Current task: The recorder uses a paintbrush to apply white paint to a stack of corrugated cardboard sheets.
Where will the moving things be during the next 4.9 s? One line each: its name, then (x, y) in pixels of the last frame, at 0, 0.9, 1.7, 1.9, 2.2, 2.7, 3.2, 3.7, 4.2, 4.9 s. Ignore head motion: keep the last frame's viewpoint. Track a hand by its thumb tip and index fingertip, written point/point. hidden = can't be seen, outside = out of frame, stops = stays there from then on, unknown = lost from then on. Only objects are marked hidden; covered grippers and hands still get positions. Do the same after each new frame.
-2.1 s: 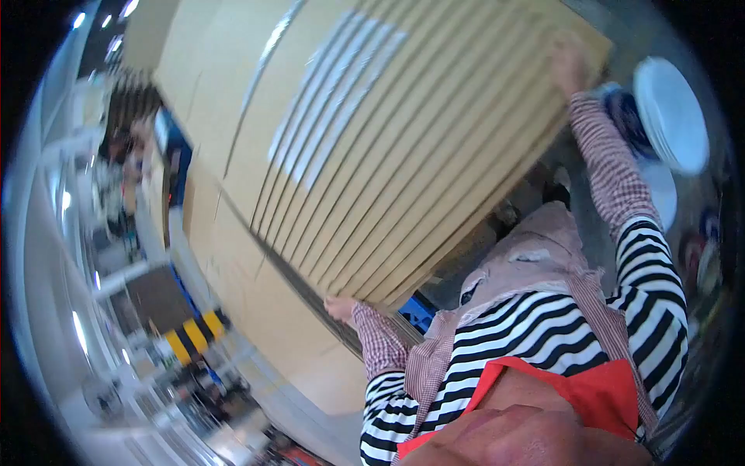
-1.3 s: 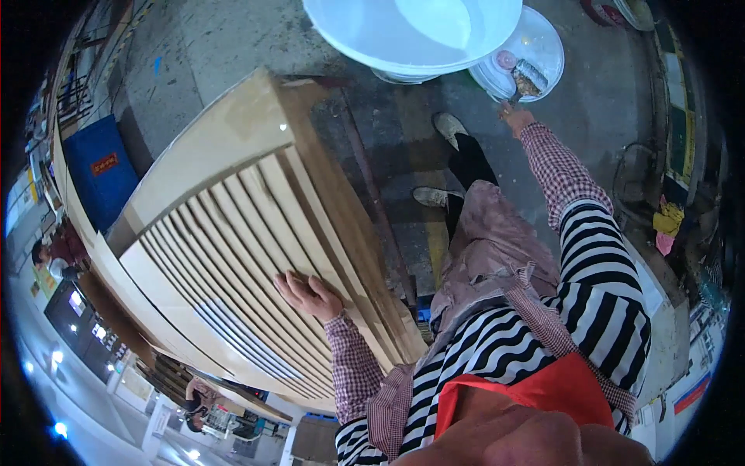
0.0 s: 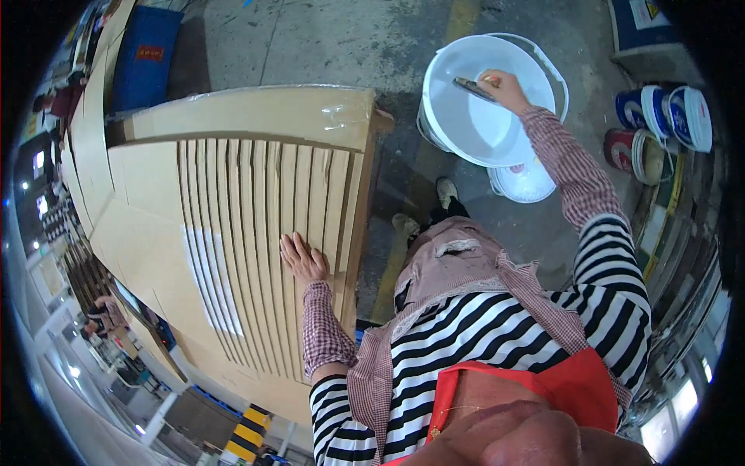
wide paintbrush: (475, 87) (482, 125) (295, 142) (234, 272) (232, 298) (221, 315) (224, 324) (240, 344) (238, 342) (261, 344)
left hand: (313, 248)/(293, 234) (317, 242)/(300, 229) (292, 337)/(285, 347) (297, 348)/(291, 357) stops
right hand: (480, 85)/(481, 81) (475, 107)/(479, 108) (282, 125)/(277, 124) (215, 269)/(213, 259) (228, 294)/(224, 290) (217, 312)/(215, 306) (219, 318)/(217, 319) (234, 341)/(232, 339) (235, 340)/(232, 335) (255, 342)/(253, 339)

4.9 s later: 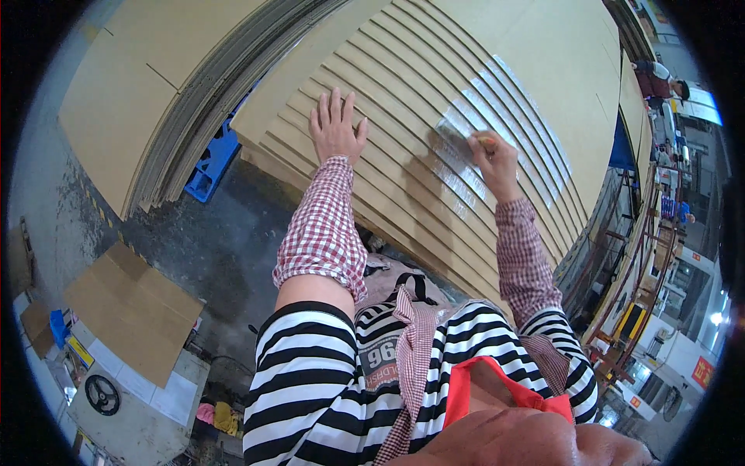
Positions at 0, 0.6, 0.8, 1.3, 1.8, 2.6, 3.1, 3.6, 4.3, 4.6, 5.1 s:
wide paintbrush: (463, 142) (461, 149) (451, 135) (500, 147) (524, 172) (548, 191) (522, 179) (506, 96) (532, 93) (496, 203) (499, 241)
right hand: (474, 139)/(475, 136) (463, 169)/(464, 164) (460, 149)/(462, 148) (506, 167)/(510, 159) (531, 191)/(534, 184) (556, 207)/(557, 201) (532, 186)/(531, 181) (507, 100)/(509, 97) (530, 106)/(533, 102) (510, 213)/(512, 205) (501, 259)/(505, 252)

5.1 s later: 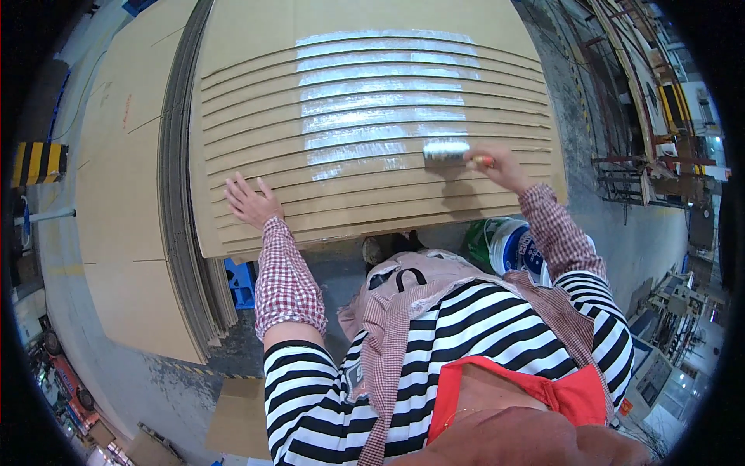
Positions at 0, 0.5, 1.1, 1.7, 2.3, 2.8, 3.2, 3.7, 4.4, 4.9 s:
wide paintbrush: (454, 156) (470, 57) (475, 79) (469, 82) (462, 80) (513, 186) (570, 244) (539, 243) (541, 265) (592, 221)
right hand: (470, 169)/(469, 159) (506, 53)/(500, 58) (507, 66)/(496, 74) (493, 60)/(486, 68) (479, 63)/(477, 72) (542, 205)/(540, 195) (592, 268)/(586, 259) (542, 245)/(544, 243) (550, 255)/(544, 259) (619, 232)/(613, 225)

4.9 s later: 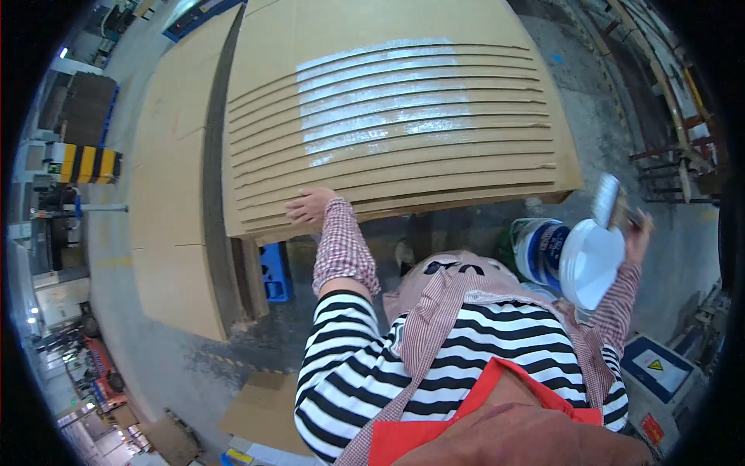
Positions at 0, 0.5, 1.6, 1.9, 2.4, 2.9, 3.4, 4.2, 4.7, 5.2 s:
wide paintbrush: (615, 206) (436, 49) (454, 119) (466, 183) (470, 213) (440, 115) (415, 140) (447, 76) (430, 97) (392, 132)
right hand: (646, 216)/(640, 209) (446, 47)/(444, 44) (479, 132)/(471, 119) (486, 205)/(478, 194) (491, 230)/(482, 218) (465, 130)/(458, 119) (434, 140)/(426, 133) (466, 76)/(461, 68) (453, 97)/(445, 95) (415, 139)/(405, 135)

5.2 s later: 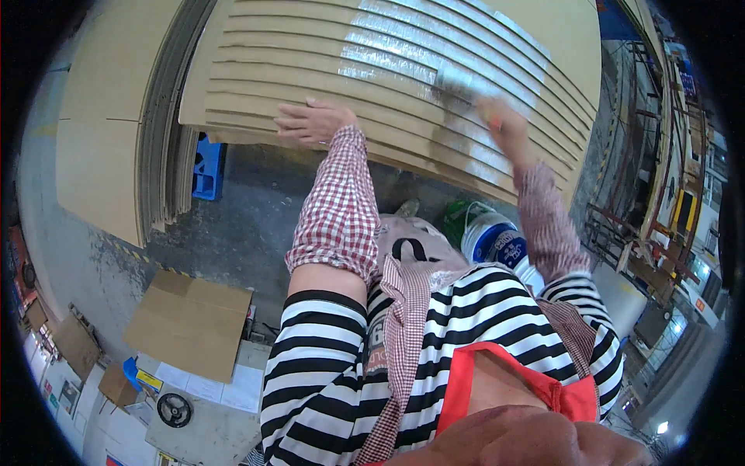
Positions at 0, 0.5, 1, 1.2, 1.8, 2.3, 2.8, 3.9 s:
wide paintbrush: (463, 93) (444, 133) (511, 137) (508, 107) (505, 124) (509, 148) (502, 92) (456, 87)
left hand: (308, 102)/(279, 111) (316, 93)/(284, 103) (247, 91)/(224, 87) (254, 74)/(230, 71) stops
right hand: (482, 116)/(478, 107) (448, 161)/(451, 146) (555, 158)/(548, 151) (531, 118)/(526, 118) (522, 135)/(520, 136) (539, 153)/(535, 155) (514, 109)/(515, 108) (469, 92)/(471, 99)

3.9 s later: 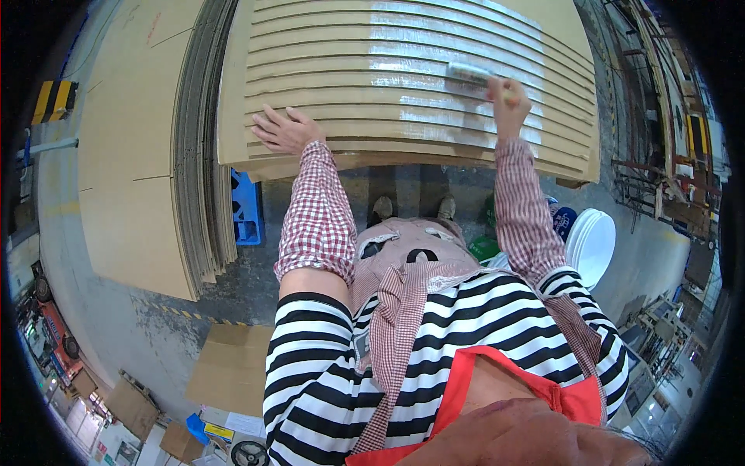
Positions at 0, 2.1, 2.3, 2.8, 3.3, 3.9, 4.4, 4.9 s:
wide paintbrush: (477, 77) (559, 239) (552, 237) (563, 244) (594, 179) (417, 139) (397, 145) (388, 142)
left hand: (289, 108)/(264, 107) (634, 372)/(640, 368) (655, 347)/(662, 340) (657, 353)/(666, 339) (333, 98)/(319, 79) (291, 96)/(268, 84) stops
right hand: (490, 78)/(492, 84) (561, 232)/(562, 229) (554, 232)/(555, 229) (569, 241)/(565, 241) (616, 204)/(611, 196) (438, 144)/(433, 134) (413, 154)/(407, 141) (407, 150)/(401, 141)

